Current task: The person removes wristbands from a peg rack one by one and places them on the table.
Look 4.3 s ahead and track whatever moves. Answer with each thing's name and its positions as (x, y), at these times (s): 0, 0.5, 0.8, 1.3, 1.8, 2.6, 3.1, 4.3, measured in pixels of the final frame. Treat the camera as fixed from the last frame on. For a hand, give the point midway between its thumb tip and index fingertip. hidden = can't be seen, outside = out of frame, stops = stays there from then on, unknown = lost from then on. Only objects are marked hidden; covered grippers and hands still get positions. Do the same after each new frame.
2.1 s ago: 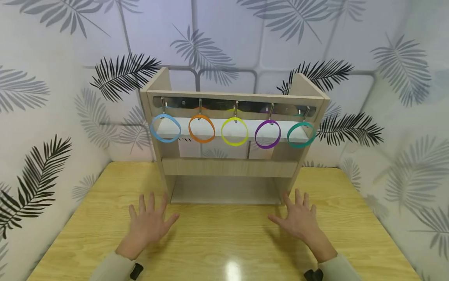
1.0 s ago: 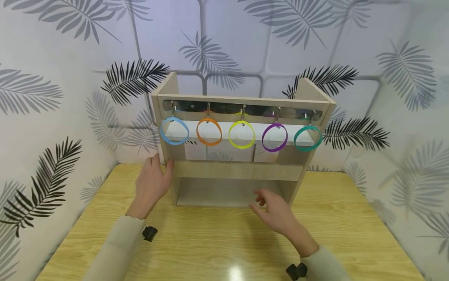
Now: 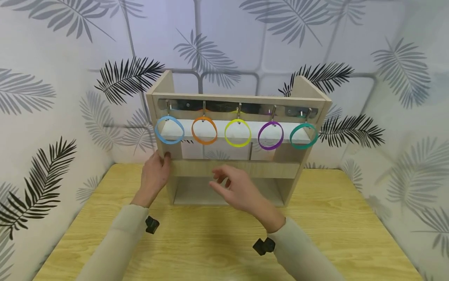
light blue wristband: (169, 130) (169, 130) (169, 130) (169, 130) (169, 130) (167, 130) (168, 132) (167, 141)
right hand: (213, 176) (198, 158) (191, 149) (185, 135) (182, 127) (182, 129) stops

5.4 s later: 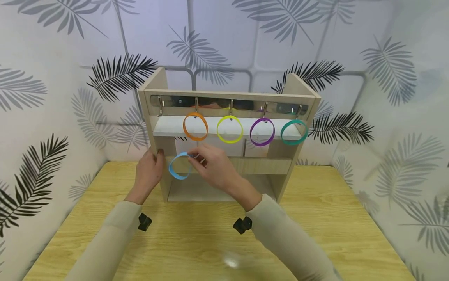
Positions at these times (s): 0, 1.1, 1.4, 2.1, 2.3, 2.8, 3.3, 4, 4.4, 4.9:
light blue wristband: (181, 166) (192, 194) (191, 202) (192, 217) (192, 220) (192, 225) (190, 225) (187, 225) stops
right hand: (192, 157) (202, 183) (202, 190) (202, 202) (202, 206) (201, 209) (200, 209) stops

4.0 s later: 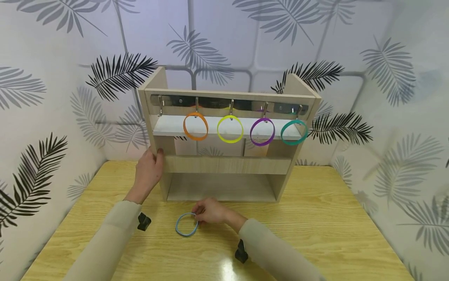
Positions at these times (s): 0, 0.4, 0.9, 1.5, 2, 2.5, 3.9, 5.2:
right hand: (197, 211) (197, 210) (197, 211) (202, 204) (206, 194) (208, 184) (210, 144) (207, 123)

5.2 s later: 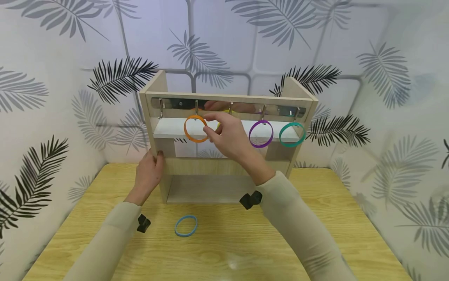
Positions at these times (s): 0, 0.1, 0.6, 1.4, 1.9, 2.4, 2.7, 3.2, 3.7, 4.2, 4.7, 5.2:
orange wristband: (196, 129) (196, 129) (196, 129) (193, 129) (194, 130) (194, 130) (193, 131) (194, 132) (196, 141) (203, 163) (205, 183) (209, 195)
right hand: (206, 125) (206, 125) (205, 126) (204, 127) (204, 128) (206, 127) (206, 126) (207, 127) (210, 136) (216, 156) (216, 173) (220, 185)

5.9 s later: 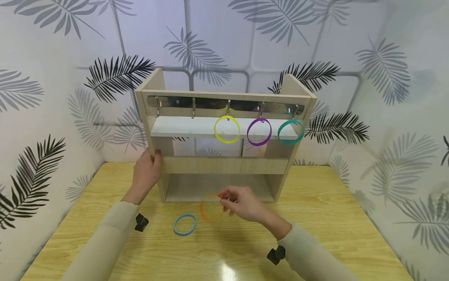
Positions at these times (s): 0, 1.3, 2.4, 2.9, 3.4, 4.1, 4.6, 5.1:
orange wristband: (212, 208) (211, 220) stops
right hand: (222, 195) (219, 206) (221, 207) (221, 210) (219, 211) (221, 211) (223, 206) (224, 201)

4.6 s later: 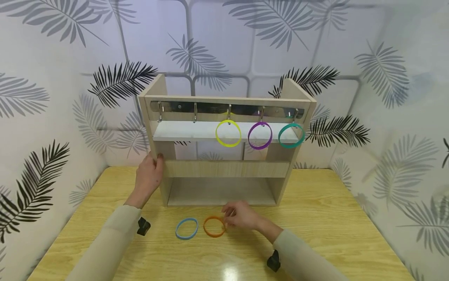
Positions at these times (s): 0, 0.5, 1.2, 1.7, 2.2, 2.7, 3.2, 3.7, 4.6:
right hand: (225, 210) (226, 205) (227, 201) (230, 195) (233, 179) (236, 159) (236, 141) (238, 131) (233, 130)

